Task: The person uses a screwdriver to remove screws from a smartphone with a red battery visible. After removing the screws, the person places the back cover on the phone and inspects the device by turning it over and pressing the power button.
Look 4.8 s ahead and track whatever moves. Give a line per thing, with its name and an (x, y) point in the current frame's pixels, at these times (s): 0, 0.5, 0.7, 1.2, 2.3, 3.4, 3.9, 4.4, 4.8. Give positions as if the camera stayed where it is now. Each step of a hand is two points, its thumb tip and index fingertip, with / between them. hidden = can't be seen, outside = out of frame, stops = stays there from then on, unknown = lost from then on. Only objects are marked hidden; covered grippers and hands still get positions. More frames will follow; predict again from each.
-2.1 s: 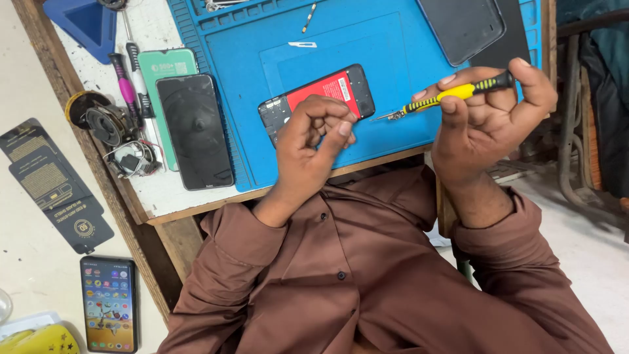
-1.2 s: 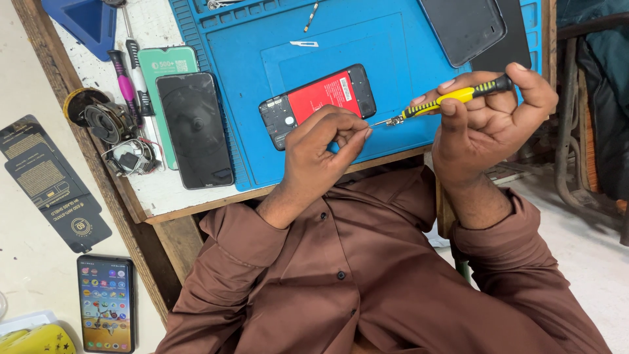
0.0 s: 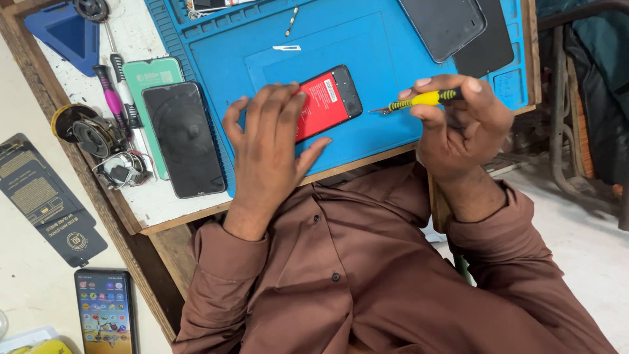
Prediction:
yellow and black screwdriver: (421, 100) (404, 103) (402, 102) (401, 103) (395, 107) (402, 101) (428, 87) (428, 92) (428, 97)
left hand: (331, 141)/(301, 93) (331, 140)/(302, 84) (332, 139)/(303, 83) (333, 138)/(304, 82) (336, 138)/(306, 84) (335, 136)/(307, 83) (361, 131)/(352, 106) (359, 132)/(354, 127) (356, 131)/(350, 129)
right hand: (419, 110)/(475, 80) (407, 106)/(437, 84) (403, 107)/(434, 84) (403, 106)/(434, 87) (389, 115)/(416, 99) (403, 109)/(432, 83) (434, 89)/(481, 55) (435, 95)/(485, 60) (432, 101)/(488, 65)

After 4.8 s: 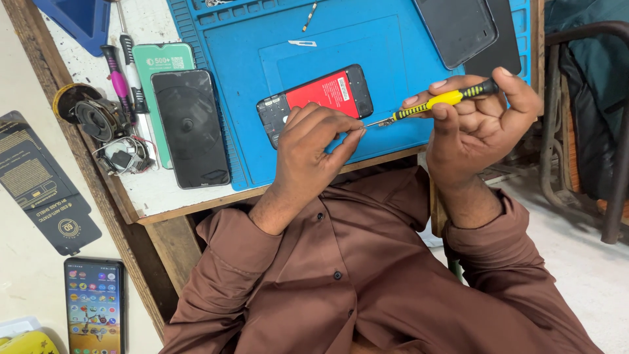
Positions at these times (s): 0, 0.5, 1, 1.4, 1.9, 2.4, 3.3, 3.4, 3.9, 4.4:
yellow and black screwdriver: (436, 102) (434, 112) (431, 115) (425, 122) (424, 128) (426, 122) (407, 112) stops
left hand: (363, 132)/(357, 129) (362, 130)/(355, 129) (362, 130)/(353, 129) (360, 130)/(353, 129) (363, 131)/(354, 130) (367, 140)/(353, 106) (340, 139)/(318, 82) stops
right hand: (440, 106)/(498, 74) (437, 119)/(495, 92) (432, 121)/(491, 98) (424, 132)/(485, 108) (421, 138)/(484, 116) (428, 131)/(491, 105) (402, 117)/(433, 105) stops

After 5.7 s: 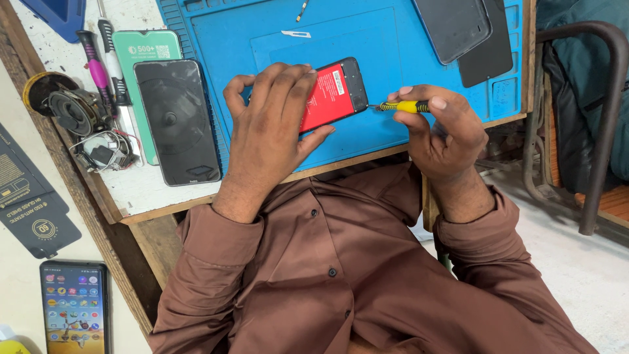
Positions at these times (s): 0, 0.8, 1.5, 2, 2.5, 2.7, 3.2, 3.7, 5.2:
yellow and black screwdriver: (403, 106) (402, 107) (397, 95) (400, 90) (402, 92) (400, 88) (389, 102) stops
right hand: (398, 112)/(434, 97) (394, 112)/(428, 99) (391, 99)/(422, 78) (397, 94)/(433, 67) (393, 96)/(435, 71) (397, 95)/(428, 69) (384, 100)/(405, 94) (381, 107)/(415, 92) (381, 106)/(399, 87)

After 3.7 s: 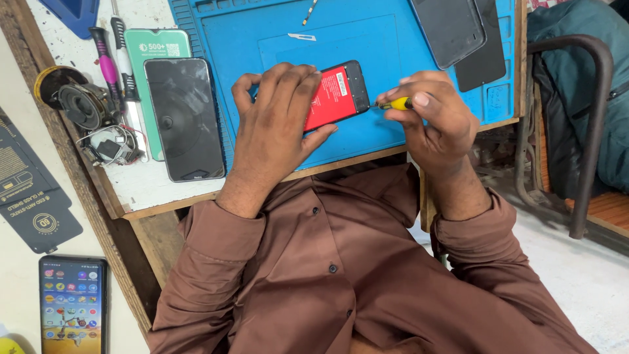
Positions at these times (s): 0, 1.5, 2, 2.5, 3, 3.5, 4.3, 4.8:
yellow and black screwdriver: (397, 103) (392, 104) (388, 106) (394, 106) (378, 100) (374, 96) (380, 87) (367, 94)
left hand: (334, 134)/(316, 76) (335, 133)/(318, 74) (335, 133)/(318, 76) (334, 133)/(317, 76) (332, 124)/(317, 69) (328, 121)/(313, 68) stops
right hand: (381, 109)/(416, 94) (381, 108)/(400, 89) (386, 107)/(393, 95) (388, 109)/(400, 97) (379, 102)/(384, 89) (371, 98)/(377, 83) (379, 91)/(384, 73) (372, 100)/(371, 88)

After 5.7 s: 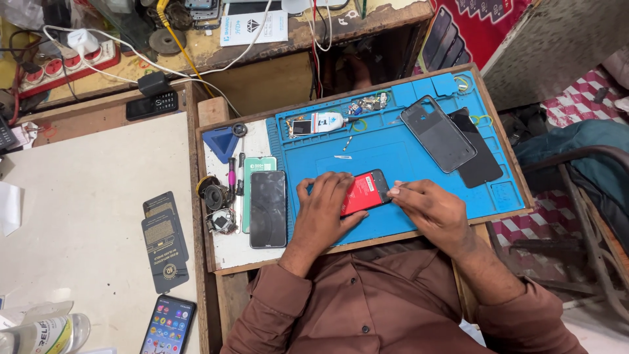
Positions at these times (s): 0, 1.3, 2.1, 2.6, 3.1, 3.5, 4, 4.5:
right hand: (395, 203)/(393, 190) (400, 201)/(394, 186) (401, 202)/(396, 183) (401, 199)/(395, 181) (409, 200)/(392, 187) (402, 203)/(394, 186) (404, 198)/(395, 181) (408, 196)/(403, 177)

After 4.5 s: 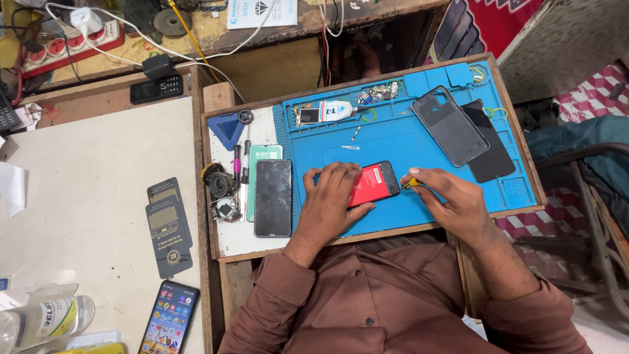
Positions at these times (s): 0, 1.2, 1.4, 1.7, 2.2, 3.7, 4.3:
yellow and black screwdriver: (410, 183) (410, 184) (410, 185) (408, 185) (408, 185) (443, 172) (438, 164)
right hand: (415, 189)/(411, 169) (414, 190)/(411, 170) (413, 190)/(411, 170) (412, 192)/(408, 170) (411, 190)/(405, 172) (439, 177)/(463, 152) (441, 166)/(469, 163)

